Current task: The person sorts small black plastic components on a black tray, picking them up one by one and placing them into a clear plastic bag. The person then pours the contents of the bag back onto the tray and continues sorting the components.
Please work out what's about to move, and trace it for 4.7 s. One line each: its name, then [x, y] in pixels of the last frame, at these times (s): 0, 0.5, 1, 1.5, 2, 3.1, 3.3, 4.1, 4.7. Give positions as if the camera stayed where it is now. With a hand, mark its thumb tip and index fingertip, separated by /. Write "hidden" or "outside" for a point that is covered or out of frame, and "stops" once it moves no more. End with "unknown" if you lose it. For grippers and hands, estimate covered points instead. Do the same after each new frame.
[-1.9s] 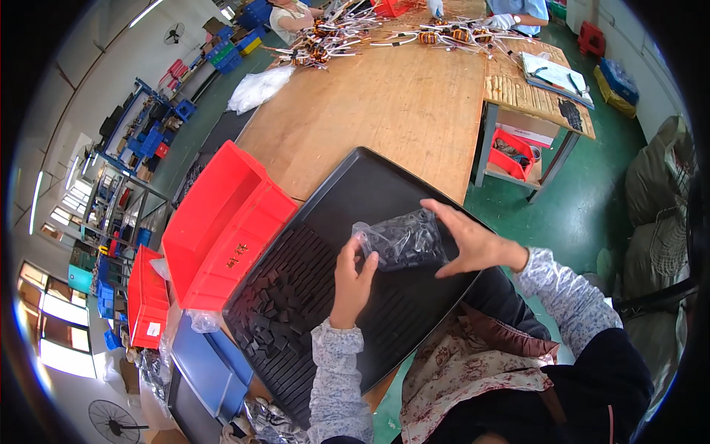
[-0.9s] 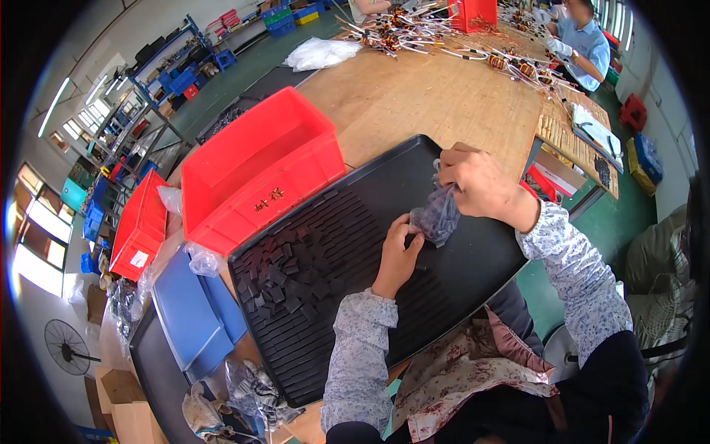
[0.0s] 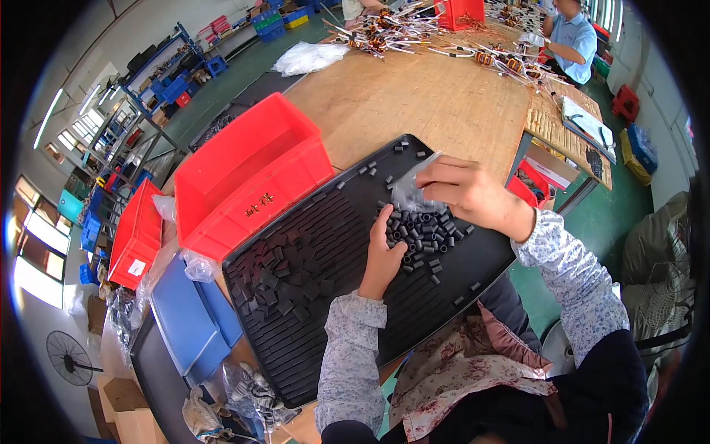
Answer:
clear plastic bag: [415, 186] [428, 187] [411, 195] [419, 196] [417, 235] [435, 283] [388, 331] [441, 258] hidden
stuffed translucent plastic bag: [199, 266] [199, 266] [199, 266] [199, 266] [199, 266] [221, 278] [327, 284] [429, 228] [397, 285]
left hand: [403, 242]/[388, 206] [415, 245]/[407, 213] [384, 221]/[392, 208] [398, 229]/[364, 193] [420, 238]/[426, 219] [189, 270]/[186, 271] [300, 269]/[293, 266] [457, 280]/[442, 284] [363, 292]/[357, 290]
right hand: [441, 194]/[429, 188] [453, 177]/[449, 160] [447, 227]/[441, 219] [465, 194]/[452, 191] [431, 255]/[441, 241] [443, 280]/[430, 264] [408, 311]/[390, 295] [432, 245]/[451, 231] [404, 283]/[413, 246]

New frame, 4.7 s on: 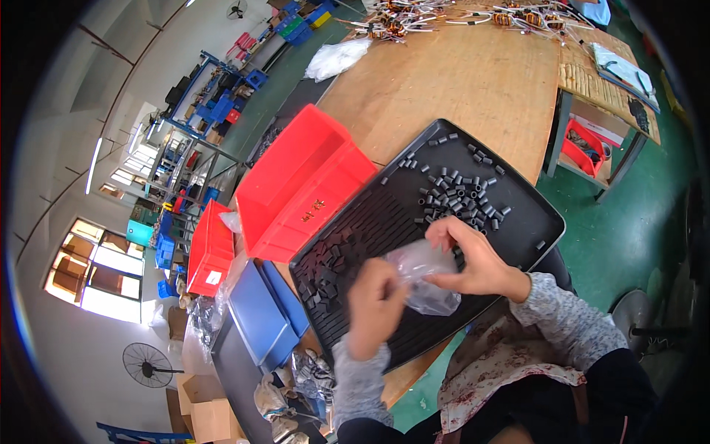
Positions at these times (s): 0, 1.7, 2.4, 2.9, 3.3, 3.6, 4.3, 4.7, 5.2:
stuffed translucent plastic bag: [426, 277] [277, 294] stops
flat black sleeve: hidden hidden [416, 259] [442, 271] [445, 283] [447, 278] hidden hidden hidden
small dark gray cylinder: hidden hidden hidden [477, 237] [443, 271] [447, 276] hidden hidden hidden
flat black sleeve: hidden hidden hidden hidden hidden hidden hidden [383, 268] [435, 275]
left hand: [399, 285]/[392, 283] [378, 281]/[374, 275] [413, 258]/[409, 256] [447, 277]/[439, 278] [454, 289]/[449, 281] [452, 285]/[449, 278] [379, 270]/[371, 261] [384, 272]/[382, 266] [438, 279]/[433, 275]
right hand: [435, 274]/[439, 239] [444, 250]/[431, 236] [452, 264]/[444, 254] [475, 242]/[477, 233] [448, 272]/[448, 269] [454, 273]/[453, 268] [458, 266]/[453, 258] [449, 252]/[437, 242] [455, 255]/[458, 248]

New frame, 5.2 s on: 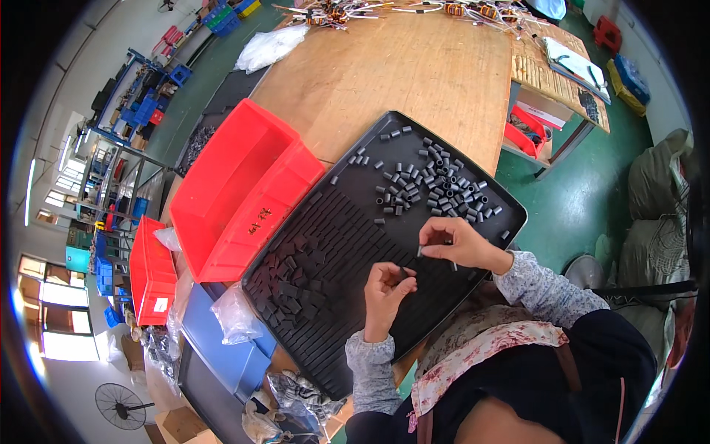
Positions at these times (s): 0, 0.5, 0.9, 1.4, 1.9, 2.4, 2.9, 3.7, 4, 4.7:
pile of flat black sleeves: [293, 283] [293, 283] [293, 283] [295, 276] [304, 272] [313, 271] [326, 277] [354, 271] stops
flat black sleeve: [405, 273] [424, 291] hidden hidden hidden hidden hidden hidden hidden hidden
small dark gray cylinder: [420, 251] [424, 287] hidden hidden hidden hidden hidden hidden hidden hidden
left hand: [409, 277]/[403, 274] [423, 290]/[421, 284] [301, 299]/[292, 289] [289, 297]/[272, 290] [356, 293]/[333, 273] [277, 262]/[265, 254] [322, 274]/[304, 260] [339, 264]/[340, 252] [284, 292]/[275, 286] [280, 295]/[276, 284]
right hand: [425, 252]/[427, 245] [430, 284]/[428, 279] [416, 242]/[416, 236] [406, 240]/[399, 231] [406, 222]/[396, 215] [407, 221]/[401, 213] stops

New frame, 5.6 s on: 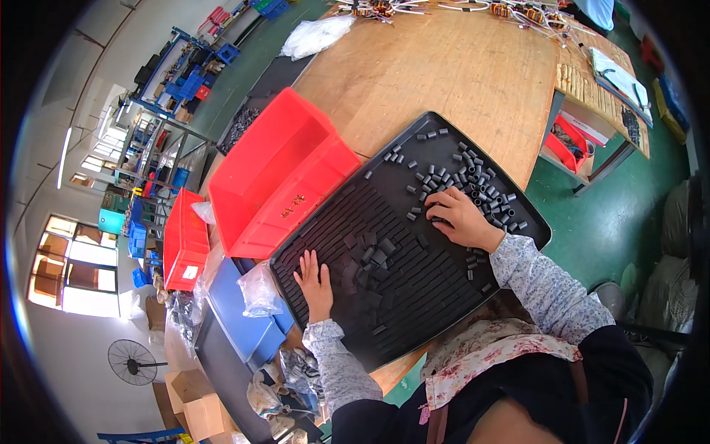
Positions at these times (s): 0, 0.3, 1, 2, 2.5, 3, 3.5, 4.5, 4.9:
flat black sleeve: hidden hidden [383, 270] [420, 265] [427, 269] hidden hidden hidden hidden
small dark gray cylinder: hidden hidden hidden [442, 213] [429, 261] hidden hidden hidden hidden
left hand: [325, 267]/[313, 252] [365, 271]/[357, 258] [389, 269]/[379, 278] [427, 270]/[423, 258] [431, 273]/[427, 263] [426, 276]/[416, 262] [427, 278]/[418, 273] [430, 276]/[422, 282] [431, 279]/[423, 284]
right hand: [438, 225]/[433, 218] [440, 225]/[436, 218] [433, 241]/[422, 237] [455, 235]/[445, 222] [433, 257]/[434, 254] [439, 237]/[440, 232] [441, 222]/[429, 210] [425, 262]/[426, 261] [427, 260]/[430, 260]

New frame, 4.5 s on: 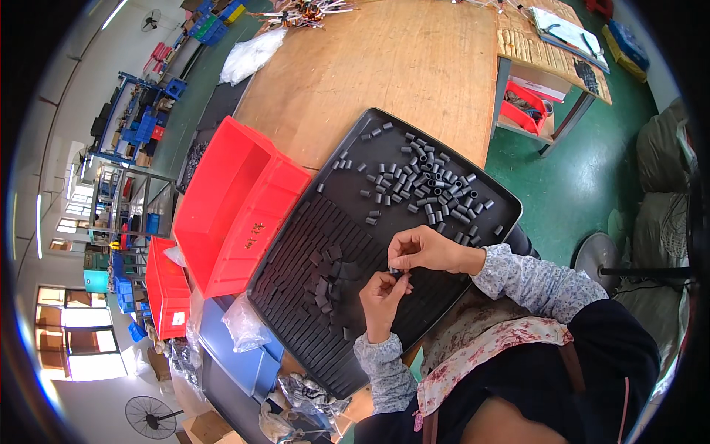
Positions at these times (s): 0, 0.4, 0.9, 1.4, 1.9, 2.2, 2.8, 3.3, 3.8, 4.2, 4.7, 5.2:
flat black sleeve: hidden hidden hidden hidden hidden [362, 270] [390, 272] [391, 273] hidden hidden hidden hidden
small dark gray cylinder: hidden hidden hidden hidden hidden [367, 213] [388, 261] [391, 271] hidden hidden hidden hidden
small dark gray cylinder: hidden hidden hidden hidden hidden hidden hidden hidden hidden [388, 217] [383, 268] hidden
left hand: [403, 277]/[397, 285] [405, 279]/[398, 286] [403, 278]/[395, 274] [397, 277]/[395, 267] [360, 276]/[349, 269] [368, 271]/[362, 269] [395, 274]/[387, 281] [394, 275]/[390, 266] [346, 269]/[336, 266] [368, 268]/[364, 276] [394, 276]/[387, 268] [373, 277]/[360, 270]
right hand: [394, 265]/[395, 263] [396, 262]/[399, 261] [405, 264]/[404, 259] [406, 270]/[403, 265] [395, 237]/[394, 234] [383, 220]/[370, 213] [391, 259]/[392, 253] [394, 270]/[392, 265] [387, 228]/[385, 224] [396, 221]/[389, 214] [384, 268]/[385, 264] [383, 224]/[384, 220]

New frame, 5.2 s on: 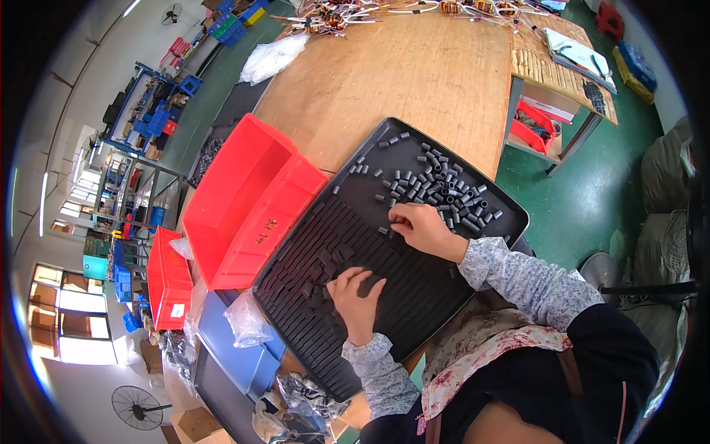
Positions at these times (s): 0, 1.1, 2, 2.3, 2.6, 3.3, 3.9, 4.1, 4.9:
flat black sleeve: hidden hidden [366, 275] [389, 271] [395, 278] [398, 276] hidden hidden hidden
small dark gray cylinder: hidden hidden hidden [408, 235] [417, 238] [398, 273] hidden hidden hidden
left hand: [381, 280]/[370, 272] [397, 280]/[393, 274] [371, 275]/[366, 274] [394, 275]/[389, 276] [402, 280]/[395, 272] [398, 279]/[398, 273] [382, 291]/[368, 281] [384, 290]/[371, 285] [374, 260]/[370, 260]
right hand: [395, 229]/[396, 225] [395, 273]/[395, 267] [409, 228]/[405, 221] [419, 243]/[410, 235] [420, 243]/[418, 235] [407, 277]/[397, 268] [385, 218]/[384, 214] [387, 219]/[377, 215] [391, 222]/[393, 215]

